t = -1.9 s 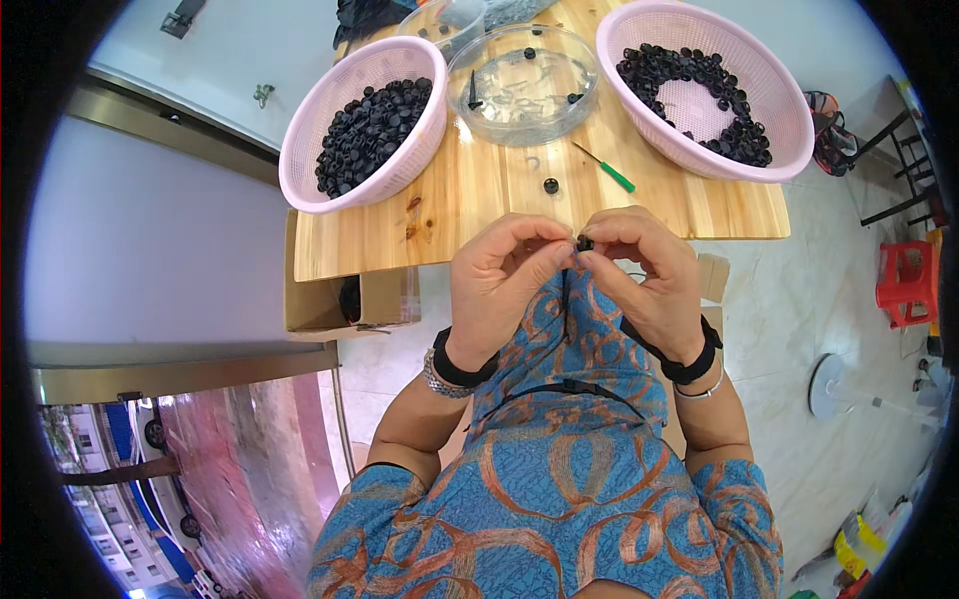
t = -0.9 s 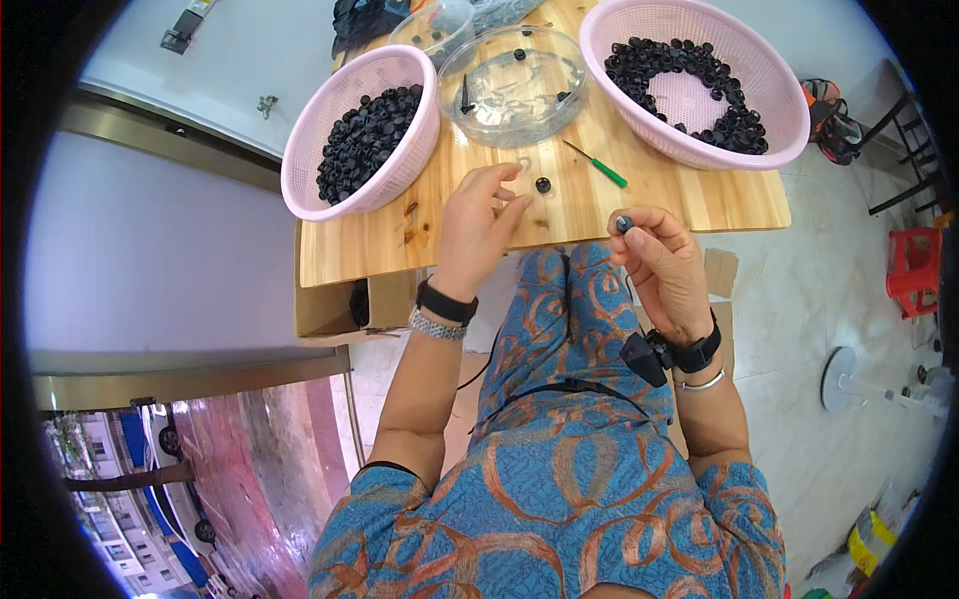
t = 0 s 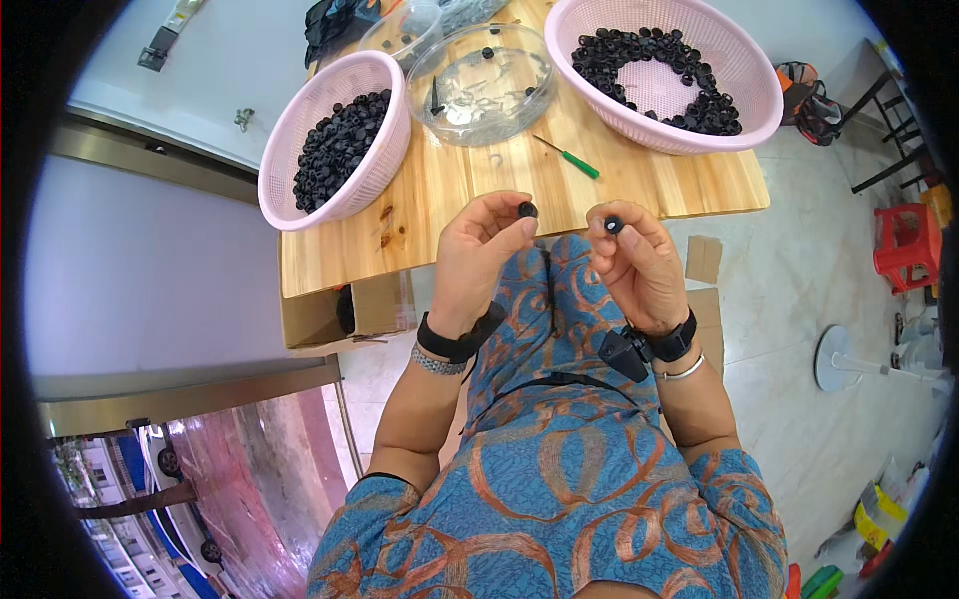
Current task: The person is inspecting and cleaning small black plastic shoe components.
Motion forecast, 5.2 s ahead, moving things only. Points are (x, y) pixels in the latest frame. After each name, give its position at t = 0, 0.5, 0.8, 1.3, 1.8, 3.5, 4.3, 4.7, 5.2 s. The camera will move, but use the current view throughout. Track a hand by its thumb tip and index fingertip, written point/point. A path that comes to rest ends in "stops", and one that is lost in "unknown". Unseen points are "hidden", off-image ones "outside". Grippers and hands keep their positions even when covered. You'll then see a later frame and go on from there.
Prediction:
small black round plastic insert: (613, 223) (632, 218) (629, 223) (629, 225) (611, 233) (525, 263) (505, 271) (514, 274) (512, 279)
black round plastic cap: (527, 210) (531, 232) (533, 241) (528, 248) (522, 255) (498, 256) (495, 264) (506, 270) (503, 281)
left hand: (527, 224)/(524, 200) (534, 245)/(532, 221) (535, 257)/(531, 228) unknown
right hand: (627, 232)/(605, 208) (654, 223)/(625, 204) (649, 229)/(623, 204) (643, 238)/(625, 209) (625, 244)/(605, 218) (532, 277)/(530, 252) (522, 286)/(518, 261) (531, 292)/(535, 270) (528, 298)/(536, 282)

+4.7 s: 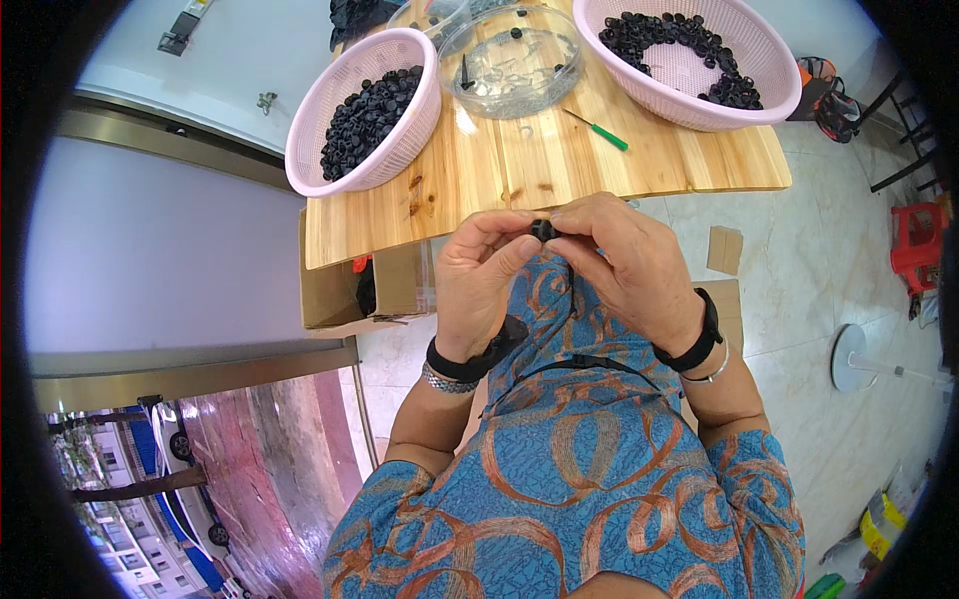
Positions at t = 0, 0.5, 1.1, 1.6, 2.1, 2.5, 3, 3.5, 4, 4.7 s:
small black round plastic insert: (548, 231) (546, 238) (559, 266) (557, 257) (536, 238) (544, 244) (537, 258) (528, 254) (526, 252) hidden
black round plastic cap: (539, 229) (538, 238) (553, 266) (551, 258) (528, 240) (536, 245) (533, 259) (524, 255) (525, 253) hidden
left hand: (530, 245)/(522, 218) (532, 251)/(528, 228) (533, 264)/(539, 257) (527, 257)/(541, 248) (510, 237)/(528, 226) (511, 243)/(546, 254) (511, 244)/(549, 276) (501, 253)/(532, 287) (493, 246)/(534, 282) (454, 216)/(481, 236)
right hand: (565, 249)/(570, 227) (562, 256)/(571, 239) (564, 292)/(568, 256) (558, 285)/(575, 250) (540, 269)/(526, 224) (543, 267)/(534, 237) (541, 281)/(526, 252) (536, 269)/(519, 243) (538, 264)/(517, 241) (518, 249)/(500, 208)

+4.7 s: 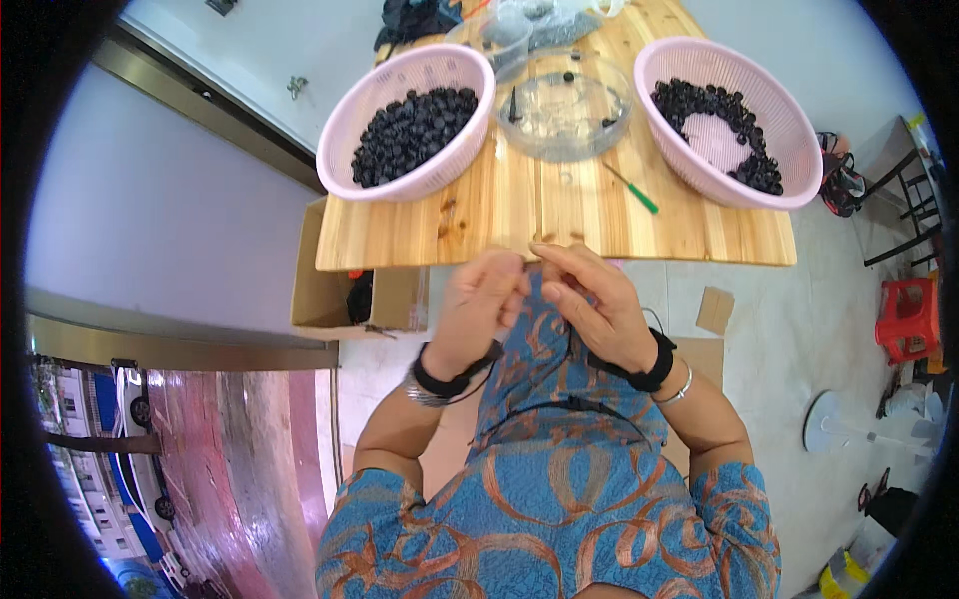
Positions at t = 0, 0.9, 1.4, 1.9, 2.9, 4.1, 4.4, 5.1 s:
small black round plastic insert: hidden hidden hidden hidden (564, 312) (530, 256) (535, 250) (560, 100)
tiny metal spring clip: hidden hidden hidden hidden hidden (565, 60) (561, 53) (546, 74)
left hand: (501, 251)/(522, 275) (547, 27)/(551, 27) (487, 67)/(486, 71) (504, 40)/(502, 36) (552, 318)/(565, 299) (517, 262)/(524, 245) (527, 254)/(533, 236) (548, 88)/(568, 89)
right hand: (555, 294)/(546, 252) (618, 300)/(609, 274) (651, 301)/(646, 275) (648, 285)/(642, 258) (571, 137)/(579, 123) (574, 59)/(569, 62) (572, 61)/(567, 62) (563, 68)/(555, 68)

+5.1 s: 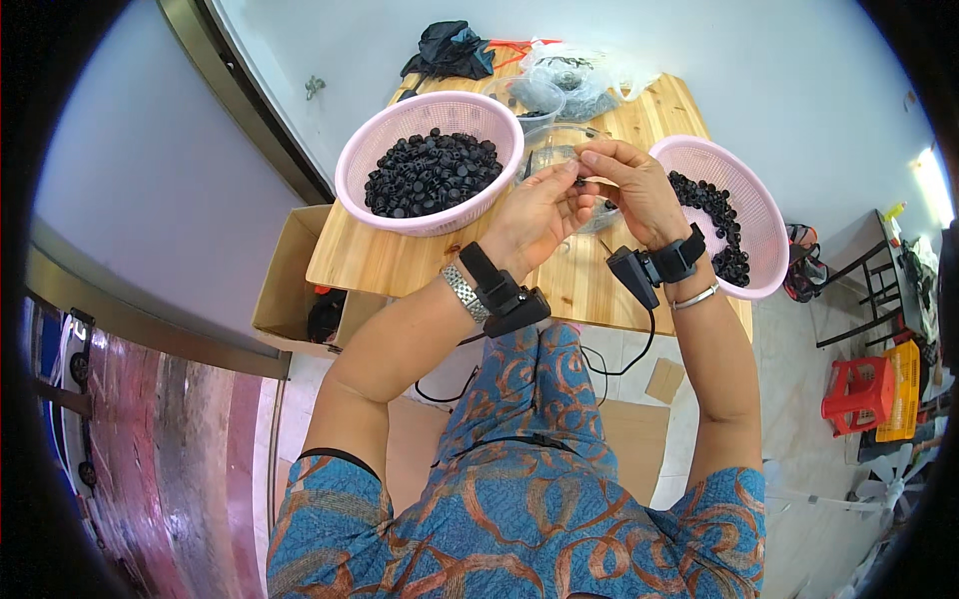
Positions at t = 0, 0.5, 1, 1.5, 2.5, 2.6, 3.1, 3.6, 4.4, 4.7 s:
small black round plastic insert: (580, 180) (570, 165) (570, 241) (569, 268) (595, 287) (605, 290) (704, 324) (746, 349) (735, 342) (690, 340)
tiny metal spring clip: (574, 154) (614, 167) (584, 239) (580, 265) (597, 283) (608, 285) hidden hidden hidden hidden
left hand: (572, 166)/(589, 171) (566, 149)/(576, 159) (553, 241)/(572, 227) (558, 276)/(567, 254) (578, 290)/(592, 279) (587, 288)/(601, 278) (680, 243)/(681, 233) (650, 218)/(660, 216) (704, 286)/(719, 277) (659, 339)/(664, 321)
right hand: (591, 152)/(582, 149) (626, 176)/(618, 164) (603, 257)/(596, 242) (602, 283)/(604, 272) (613, 306)/(619, 278) (615, 310)/(619, 279) (699, 336)/(708, 314) (736, 359)/(752, 341) (730, 352)/(737, 333) (696, 349)/(700, 328)

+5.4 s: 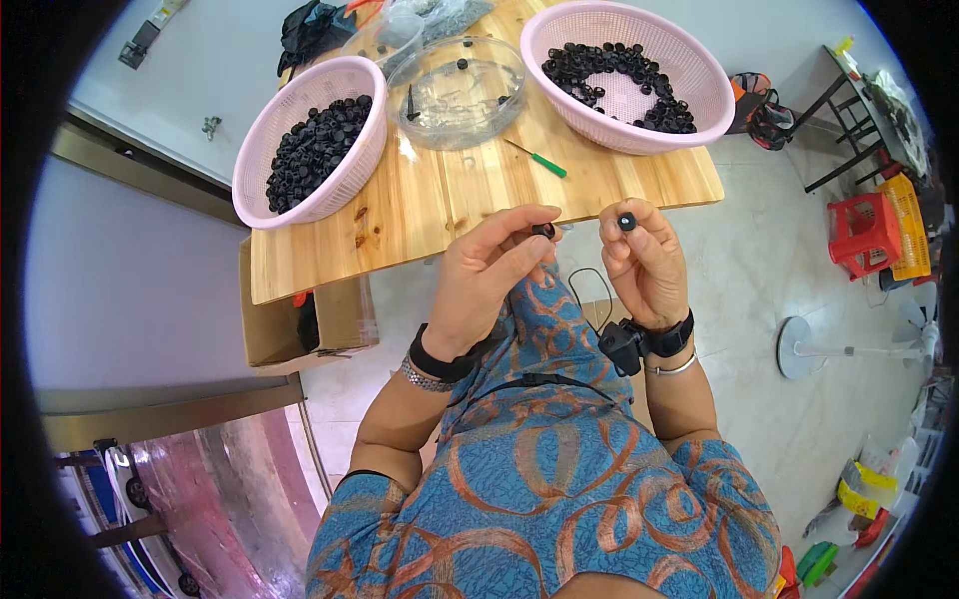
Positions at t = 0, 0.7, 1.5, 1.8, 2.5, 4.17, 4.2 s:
small black round plastic insert: (626, 222) (553, 237) (512, 238) (498, 235) (501, 240) (578, 219) (582, 218)
black round plastic cap: (544, 231) (506, 227) (483, 230) (482, 230) (492, 235) (511, 240) (511, 239)
left hand: (538, 246)/(548, 212) (497, 243)/(504, 213) (467, 243)/(485, 211) (463, 242)/(484, 211) (478, 249)/(489, 214) (498, 255)/(506, 223) (498, 255)/(507, 223)
right hand: (638, 234)/(624, 207) (550, 254)/(555, 223) (519, 252)/(520, 226) (508, 253)/(512, 225) (512, 257)/(520, 233) (586, 228)/(573, 199) (591, 228)/(577, 200)

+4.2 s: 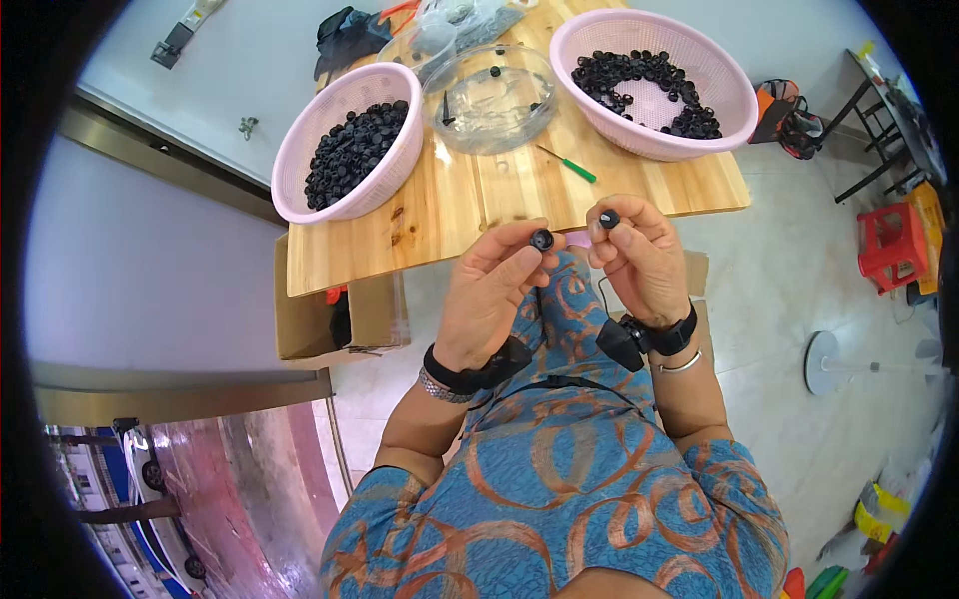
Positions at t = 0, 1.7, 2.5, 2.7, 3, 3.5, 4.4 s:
small black round plastic insert: (608, 219) (553, 245) (556, 246) (557, 249) (556, 254) (560, 256) (547, 253)
right hand: (617, 228)/(604, 201) (563, 266)/(569, 237) (568, 265)/(575, 241) (570, 267)/(577, 244) (578, 270)/(576, 250) (570, 271)/(577, 250) (557, 270)/(560, 247)

